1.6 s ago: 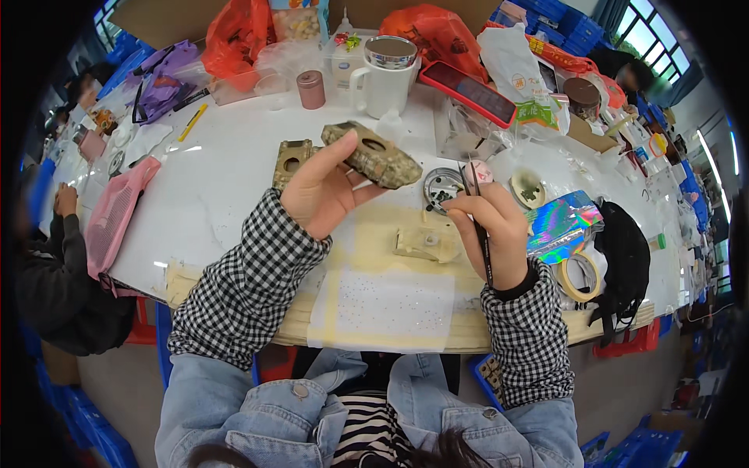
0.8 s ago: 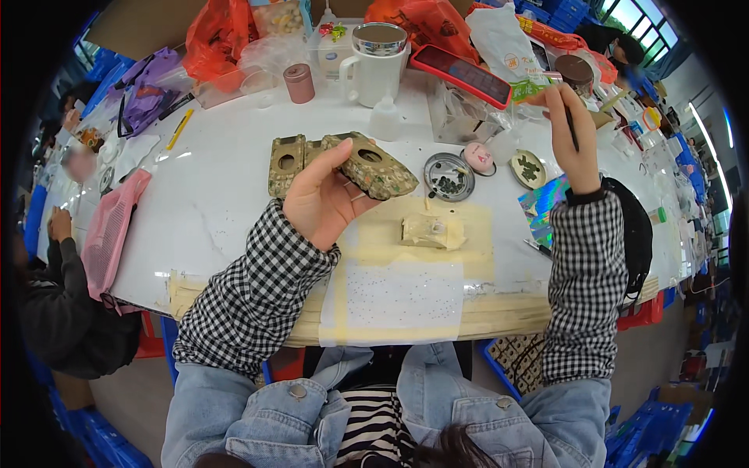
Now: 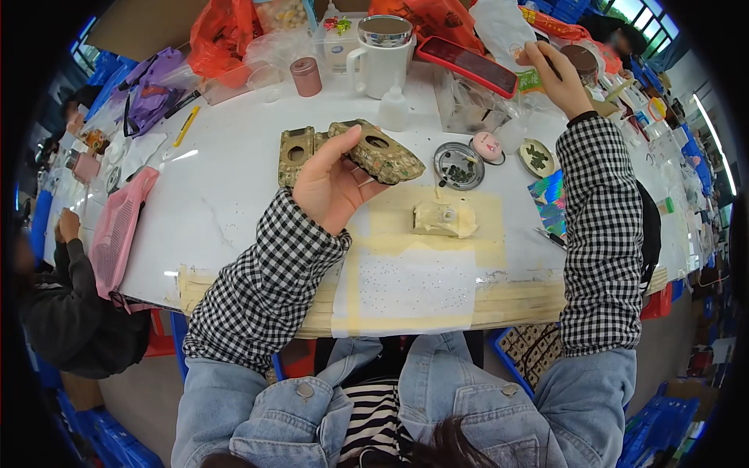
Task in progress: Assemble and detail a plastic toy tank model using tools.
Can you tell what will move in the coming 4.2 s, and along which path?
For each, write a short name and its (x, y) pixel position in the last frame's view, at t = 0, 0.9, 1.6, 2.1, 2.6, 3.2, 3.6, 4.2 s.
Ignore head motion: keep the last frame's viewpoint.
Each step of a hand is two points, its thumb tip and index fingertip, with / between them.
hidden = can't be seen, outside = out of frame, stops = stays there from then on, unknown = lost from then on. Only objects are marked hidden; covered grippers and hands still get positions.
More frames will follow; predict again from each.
camouflage toy tank hull: (382, 153) (389, 166) (389, 170) (395, 178) (402, 185) (422, 204) (420, 202) (417, 198)
black tweezers: (550, 64) (511, 197) (501, 207) (483, 219) (545, 198) (522, 215) (518, 216) (541, 212)
glue needle with taped handle: (437, 191) (437, 191) (437, 191) (439, 196) (491, 187) (471, 203) (468, 204) (504, 191)
left hand: (351, 130)/(375, 129) (360, 139)/(384, 141) (363, 145)/(386, 145) (367, 151)/(390, 147) (374, 156)/(399, 151) (398, 169)/(416, 164) unknown
right hand: (529, 51)/(524, 55) (476, 187)/(482, 179) (465, 200)/(471, 188) (452, 223)/(457, 205) (499, 187)/(499, 175) (480, 206)/(481, 194) (476, 206)/(478, 194) (510, 186)/(505, 180)

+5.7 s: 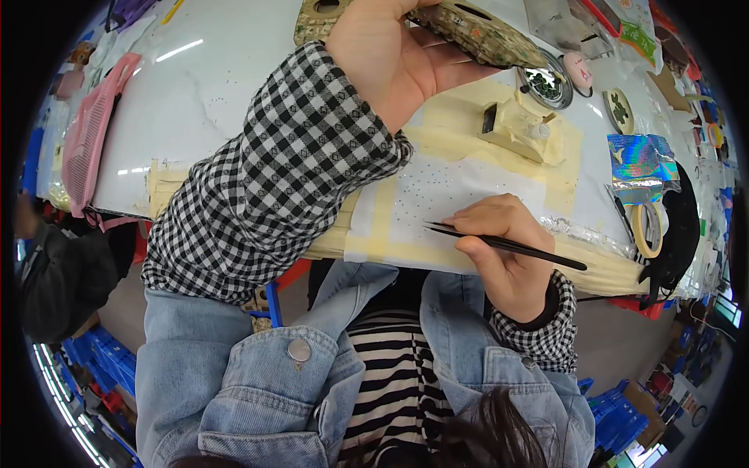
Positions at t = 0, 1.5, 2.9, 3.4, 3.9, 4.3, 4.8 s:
camouflage toy tank hull: (480, 33) (492, 37) (510, 152) (507, 180) (496, 177) (492, 181) (487, 183)
black tweezers: (508, 245) (499, 234) (648, 112) (619, 108) (620, 110) (619, 115) (617, 116)
left hand: outside/(473, 3) outside/(483, 6) (517, 101)/(528, 112) (529, 122)/(525, 156) (522, 128)/(513, 150) (511, 139)/(507, 151) (516, 133)/(511, 156)
right hand: (453, 245)/(465, 228) (447, 232)/(454, 221) (639, 97)/(611, 100) (609, 91)/(583, 105) (604, 95)/(580, 108) stops

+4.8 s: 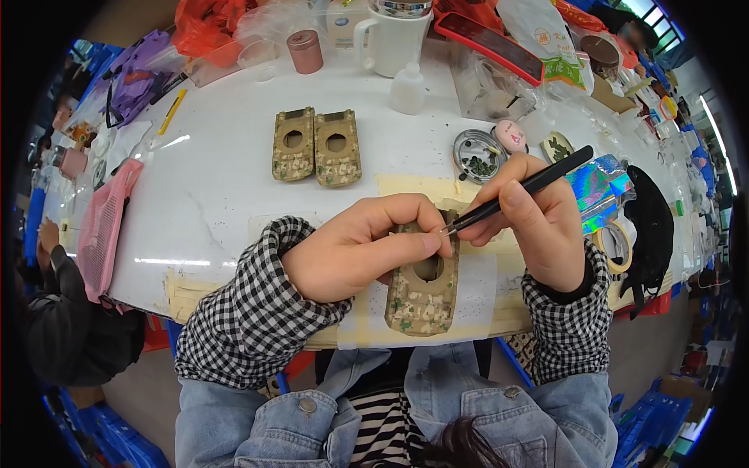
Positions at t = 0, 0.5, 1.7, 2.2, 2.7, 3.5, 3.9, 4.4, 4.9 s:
camouflage toy tank hull: (424, 278) (424, 269) (422, 265) (422, 265) (430, 243) (421, 213) stops
black tweezers: (518, 191) (524, 199) (527, 196) (526, 196) (544, 207) (528, 261) (522, 265) (521, 267) (530, 254)
left hand: (437, 237)/(441, 251) (435, 230)/(433, 246) (435, 229)/(440, 238) (435, 230)/(440, 238) (420, 204)/(442, 190) (410, 218)/(423, 158) (412, 216)/(422, 157) (427, 218)/(422, 159) (424, 216)/(421, 161)
right hand: (504, 182)/(487, 199) (496, 203)/(483, 201) (508, 188)/(491, 192) (513, 183)/(488, 195) (535, 199)/(510, 199) (464, 260)/(471, 238) (457, 267)/(466, 241) (454, 267)/(465, 241) (473, 253)/(476, 231)

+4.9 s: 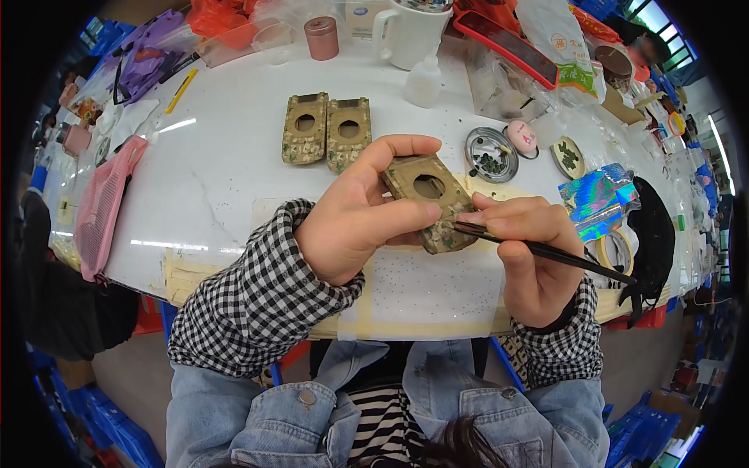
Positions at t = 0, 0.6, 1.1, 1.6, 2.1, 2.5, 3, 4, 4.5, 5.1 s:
camouflage toy tank hull: (432, 201) (432, 203) (433, 203) (433, 203) (433, 202) (432, 204) (433, 203) (434, 204) (437, 194) (428, 184)
black tweezers: (543, 250) (539, 250) (538, 249) (538, 249) (537, 249) (535, 249) (537, 248) (539, 248) (567, 239) (566, 221)
left hand: (439, 206)/(437, 152) (431, 200)/(436, 152) (427, 199)/(437, 151) (428, 200)/(436, 150) (427, 200)/(437, 149) (428, 199)/(437, 151) (428, 199)/(438, 151) (433, 203)/(437, 154) (410, 179)/(432, 149) (405, 158)/(430, 140)

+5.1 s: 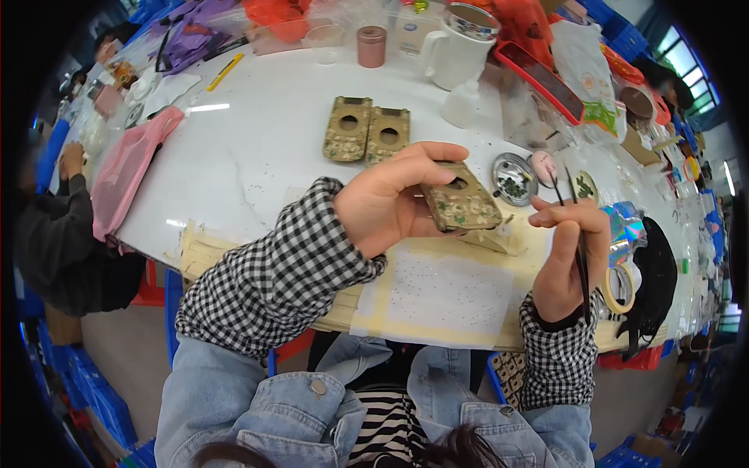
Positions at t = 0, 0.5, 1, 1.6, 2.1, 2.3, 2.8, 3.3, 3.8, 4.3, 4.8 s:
camouflage toy tank hull: (460, 197) (443, 171) (447, 172) (441, 186) (439, 194) (441, 196) (466, 222) (468, 224) (468, 224) (450, 194) (448, 194)
black tweezers: (579, 243) (580, 247) (581, 246) (578, 231) (541, 241) (565, 246) (557, 250) (550, 251) (560, 251) (546, 254) (538, 323)
glue needle with taped handle: (493, 202) (493, 202) (493, 202) (493, 202) (493, 202) (519, 213) (503, 229) (497, 228) (511, 228) (512, 207) (493, 201)
left hand: (445, 169)/(466, 157) (430, 138)/(450, 135) (435, 141)/(454, 137) (428, 137)/(460, 147) (422, 141)/(460, 154) (425, 150)/(461, 157) (446, 198)/(476, 178) (450, 201)/(478, 180) (449, 198)/(476, 179) (446, 174)/(443, 135) (442, 173)/(449, 158)
right hand: (565, 222)/(556, 212) (574, 218)/(563, 218) (571, 216)/(562, 219) (564, 198)/(561, 198) (514, 223)/(522, 214) (536, 217)/(542, 209) (519, 231)/(522, 219) (512, 230)/(516, 221) (534, 225)/(531, 216) (524, 228)/(534, 217) (513, 323)/(526, 288)

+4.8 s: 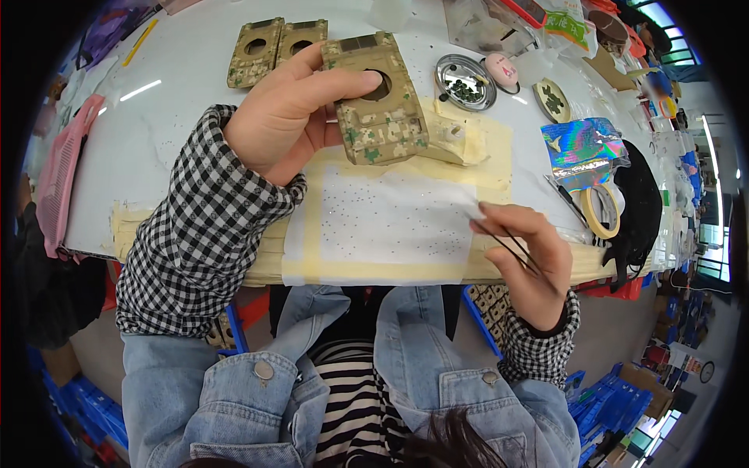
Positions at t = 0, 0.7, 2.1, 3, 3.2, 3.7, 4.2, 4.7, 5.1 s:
camouflage toy tank hull: (377, 99) (368, 99) (377, 97) (403, 122) stops
black tweezers: (515, 249) (502, 231) (544, 208) (520, 141) stops
left hand: (362, 72)/(375, 60) (355, 70)/(369, 61) (361, 70)/(370, 49) (376, 103)/(413, 86) (378, 103)/(413, 86) (377, 105)/(413, 85) (388, 101)/(413, 83) stops
right hand: (483, 251)/(494, 206) (472, 226)/(466, 224) (528, 196)/(512, 198) (465, 140)/(457, 127) (463, 141)/(456, 127) (463, 143)/(454, 124) (472, 137)/(459, 119) stops

